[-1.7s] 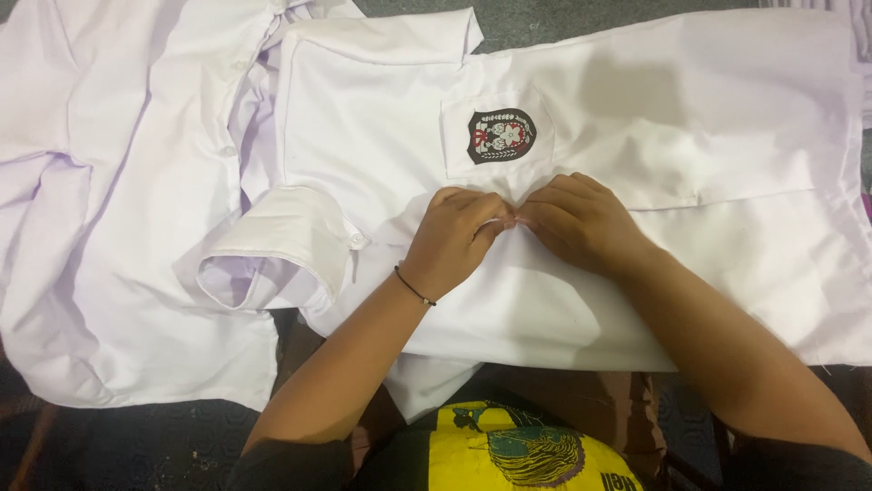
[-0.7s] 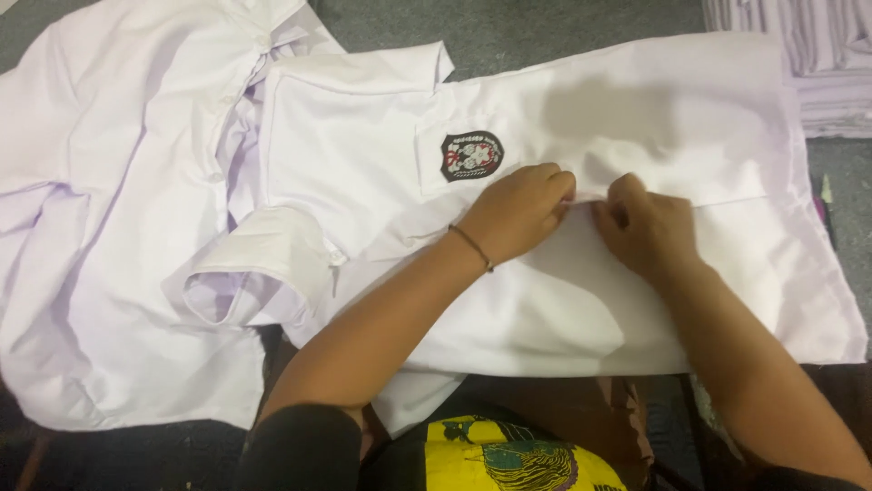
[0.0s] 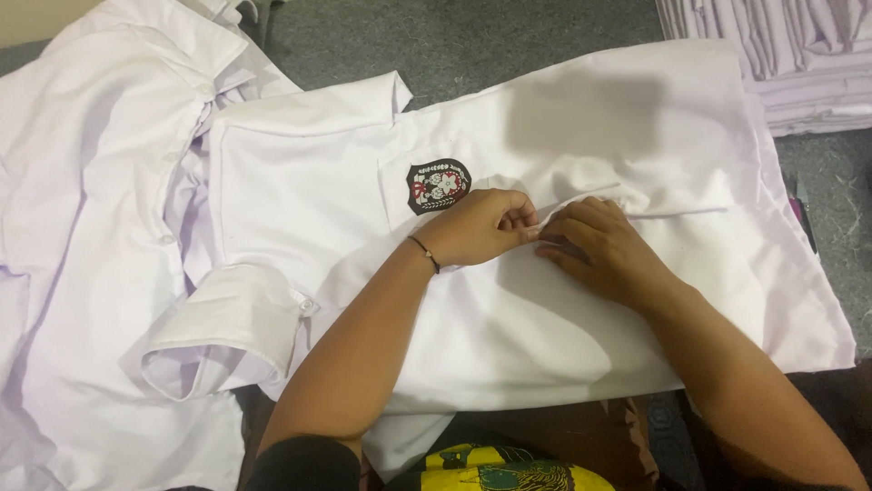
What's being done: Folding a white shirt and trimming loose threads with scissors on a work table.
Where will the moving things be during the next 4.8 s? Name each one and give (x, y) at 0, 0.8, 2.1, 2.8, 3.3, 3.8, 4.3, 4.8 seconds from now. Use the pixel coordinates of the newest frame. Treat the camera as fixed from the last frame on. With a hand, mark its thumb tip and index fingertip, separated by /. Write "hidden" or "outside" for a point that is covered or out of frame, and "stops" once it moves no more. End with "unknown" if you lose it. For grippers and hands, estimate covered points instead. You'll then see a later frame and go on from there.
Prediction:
white shirt with pocket badge: (490, 229) (486, 232) (489, 235) (489, 235) (495, 239) (496, 249) (478, 254) (484, 262)
left hand: (535, 235)/(533, 230) (537, 240)/(541, 233) (534, 251)/(541, 223) (539, 250)/(544, 241) (495, 276)/(506, 254) (358, 315)/(352, 266) (331, 323)/(318, 267) (358, 312)/(350, 265)
right hand: (542, 251)/(548, 240) (544, 243)/(551, 240) (553, 231)/(557, 246) (556, 229)/(550, 244) (603, 248)/(607, 243) (759, 193)/(789, 186) (745, 184)/(764, 195) (736, 195)/(761, 189)

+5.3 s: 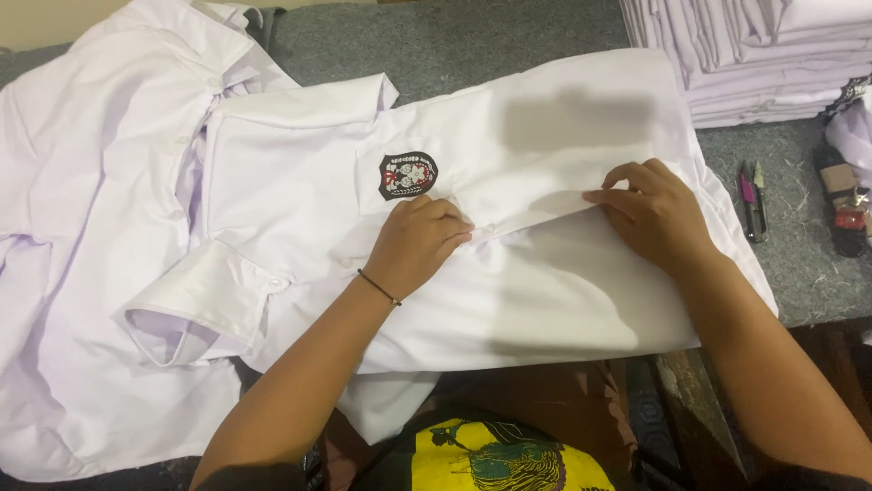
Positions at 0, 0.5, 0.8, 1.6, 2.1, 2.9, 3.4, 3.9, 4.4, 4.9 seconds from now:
left hand: (468, 236)/(465, 230) (534, 288)/(513, 281) (568, 215)/(575, 187) (568, 186)/(575, 186) (568, 185)/(575, 188) (570, 189)/(576, 191) (568, 190)/(566, 188) (573, 191)/(571, 198) (577, 215)/(572, 206) (483, 244)/(504, 218)
right hand: (607, 201)/(595, 198) (609, 185)/(604, 177) (598, 201)/(607, 193) (577, 201)/(584, 196) (579, 195)/(587, 193) (583, 190)/(591, 164) (585, 188)/(593, 196) (593, 186)/(591, 196) (628, 186)/(625, 176) (698, 186)/(724, 168)

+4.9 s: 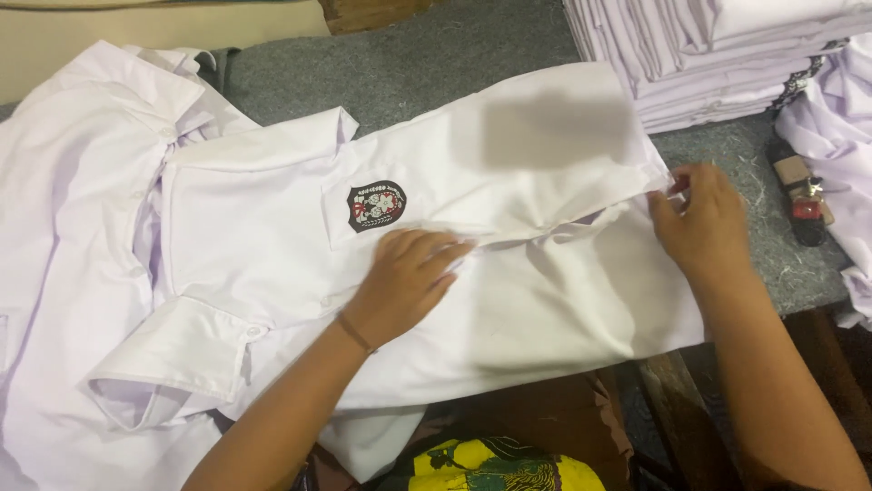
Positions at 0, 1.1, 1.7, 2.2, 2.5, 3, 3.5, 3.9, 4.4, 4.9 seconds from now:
white shirt with pocket badge: (429, 252) (432, 257) (432, 256) (437, 280) (447, 275) stops
black and pink thread snips: (712, 200) (712, 200) (712, 200) (712, 200) (715, 199) (724, 185) (386, 153) (384, 157) (385, 162) (379, 178)
left hand: (452, 275)/(469, 248) (242, 413)/(251, 373) (235, 417)/(248, 410) (201, 443)/(236, 428) (304, 312)/(300, 320) (345, 212)/(343, 220) (348, 210)/(343, 197) (345, 189)/(346, 191) (351, 198)/(348, 197) (337, 181)/(339, 188)
right hand: (657, 195)/(678, 176) (651, 187)/(671, 198) (672, 191)/(682, 202) (685, 220)/(704, 222) (697, 209)/(724, 189) (718, 194)/(713, 187) (380, 154)/(373, 141) (376, 156)/(371, 151) (376, 160)/(371, 155) (371, 178)/(365, 170)

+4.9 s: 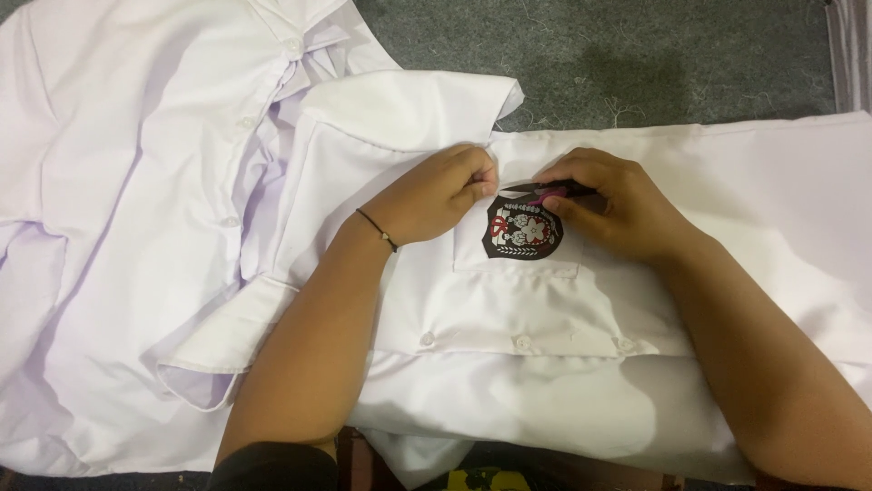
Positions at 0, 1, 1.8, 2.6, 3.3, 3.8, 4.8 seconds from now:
black and pink thread snips: (542, 191) (543, 200) (544, 190) (551, 189) (542, 192) (541, 192) (628, 107)
right hand: (544, 198)/(536, 182) (535, 199)/(531, 186) (544, 195)/(543, 180) (552, 199)/(540, 181) (541, 195)/(532, 184) (540, 192)/(532, 184) (623, 113)/(627, 95)

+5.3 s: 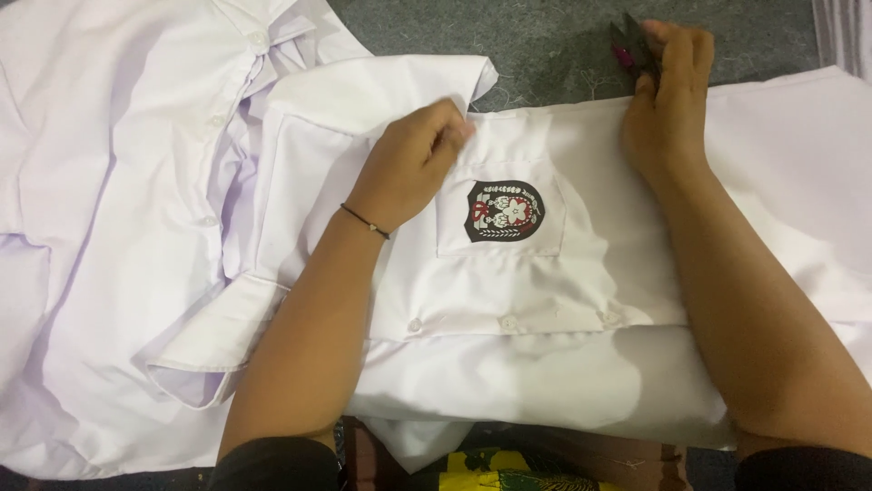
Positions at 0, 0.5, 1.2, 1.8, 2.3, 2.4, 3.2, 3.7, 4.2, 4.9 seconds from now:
white shirt with pocket badge: (548, 292) (548, 292) (548, 292) (548, 292) (548, 292) (548, 292) (548, 292) (535, 302) (540, 297) (547, 267)
left hand: (456, 132)/(459, 149) (474, 183)/(477, 187) (504, 85)/(487, 107) (490, 93)/(496, 67) (473, 248)/(462, 193) (473, 262)/(459, 202) (366, 361)/(356, 300) (252, 443)/(261, 431) (274, 432)/(260, 414) (244, 460)/(233, 439)
right hand: (651, 91)/(643, 33) (616, 87)/(625, 57) (625, 84)/(626, 60) (600, 117)/(555, 92) (522, 168)/(501, 138) (491, 204)/(465, 173) (588, 337)/(570, 274) (795, 365)/(793, 312) outside outside

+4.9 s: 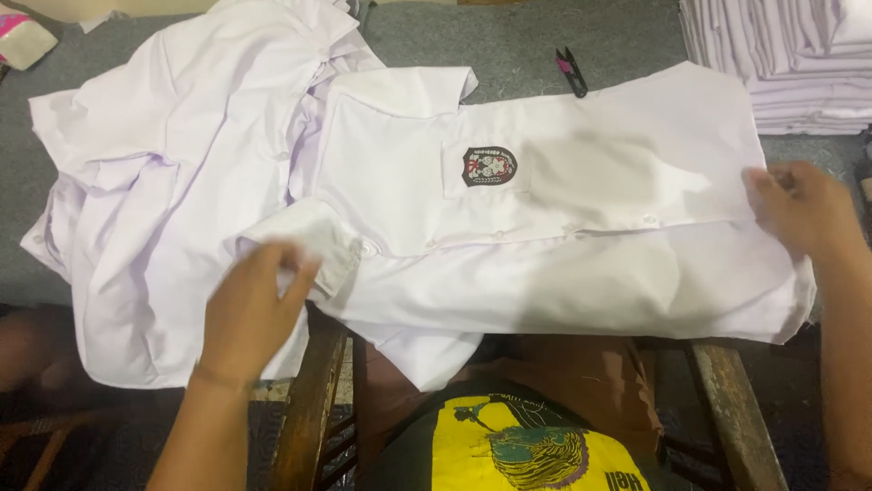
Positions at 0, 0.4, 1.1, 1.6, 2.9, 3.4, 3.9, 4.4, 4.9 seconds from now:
white shirt with pocket badge: (527, 225) (529, 221) (521, 180) (522, 187) (522, 187) (517, 189) (521, 191) (530, 189) (530, 189)
left hand: (321, 261)/(306, 267) (327, 134)/(318, 137) (363, 131)/(361, 88) (441, 248)/(429, 210) (442, 253)/(435, 210) stops
right hand: (754, 174)/(764, 193) (769, 129)/(784, 157) (724, 142)/(750, 122) (473, 268)/(473, 223) (727, 215)/(758, 185) (754, 192)/(767, 194) (765, 189)/(774, 194) (583, 225)/(586, 196) (620, 217)/(633, 182)

